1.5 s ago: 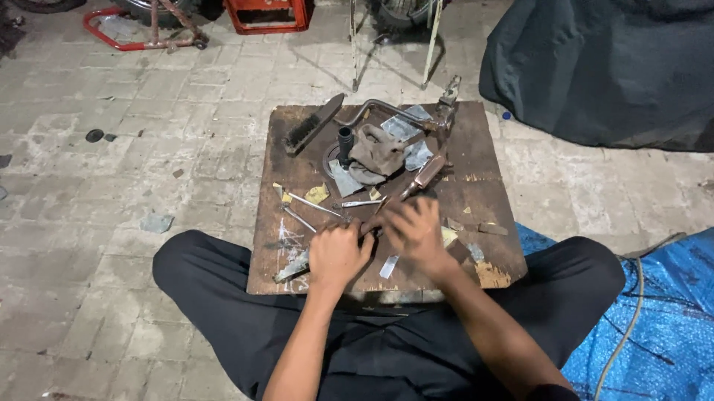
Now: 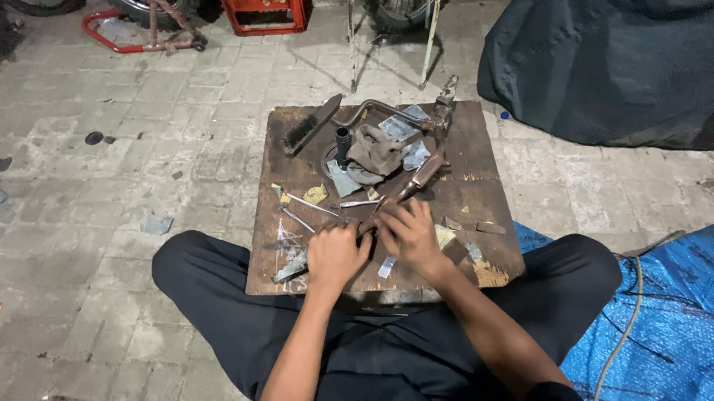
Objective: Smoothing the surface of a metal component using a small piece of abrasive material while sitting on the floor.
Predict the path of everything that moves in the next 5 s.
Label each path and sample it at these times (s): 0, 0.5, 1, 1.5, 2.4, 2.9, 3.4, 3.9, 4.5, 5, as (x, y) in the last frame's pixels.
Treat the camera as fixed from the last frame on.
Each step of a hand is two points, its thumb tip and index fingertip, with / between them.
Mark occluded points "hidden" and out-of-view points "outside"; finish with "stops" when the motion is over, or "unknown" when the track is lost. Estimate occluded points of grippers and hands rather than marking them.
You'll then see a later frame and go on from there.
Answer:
right hand: (377, 220)/(376, 217) (392, 203)/(392, 200) (375, 223)/(376, 218) (386, 218)/(386, 207) (393, 207)/(389, 203) (383, 220)/(380, 215) (395, 208)/(389, 205) (387, 218)/(381, 216) (379, 221)/(377, 218) (384, 217)/(383, 210)

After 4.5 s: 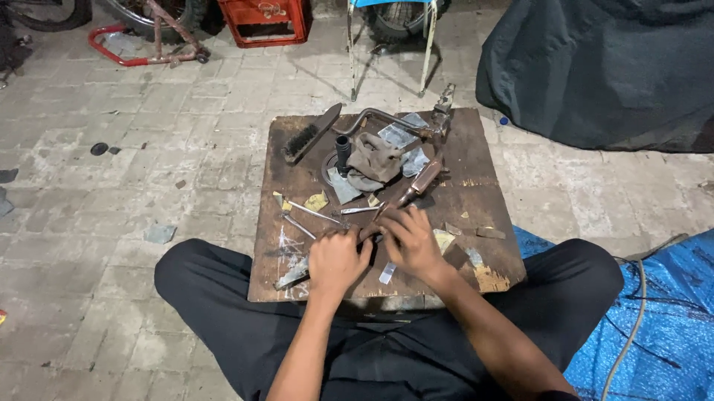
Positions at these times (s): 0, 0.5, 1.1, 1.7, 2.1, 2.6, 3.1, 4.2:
right hand: (379, 226)/(377, 224) (385, 222)/(383, 215) (379, 228)/(381, 219) (379, 230)/(383, 220) (378, 228)/(383, 216) (388, 221)/(389, 212) (383, 230)/(383, 219) (383, 229)/(379, 219)

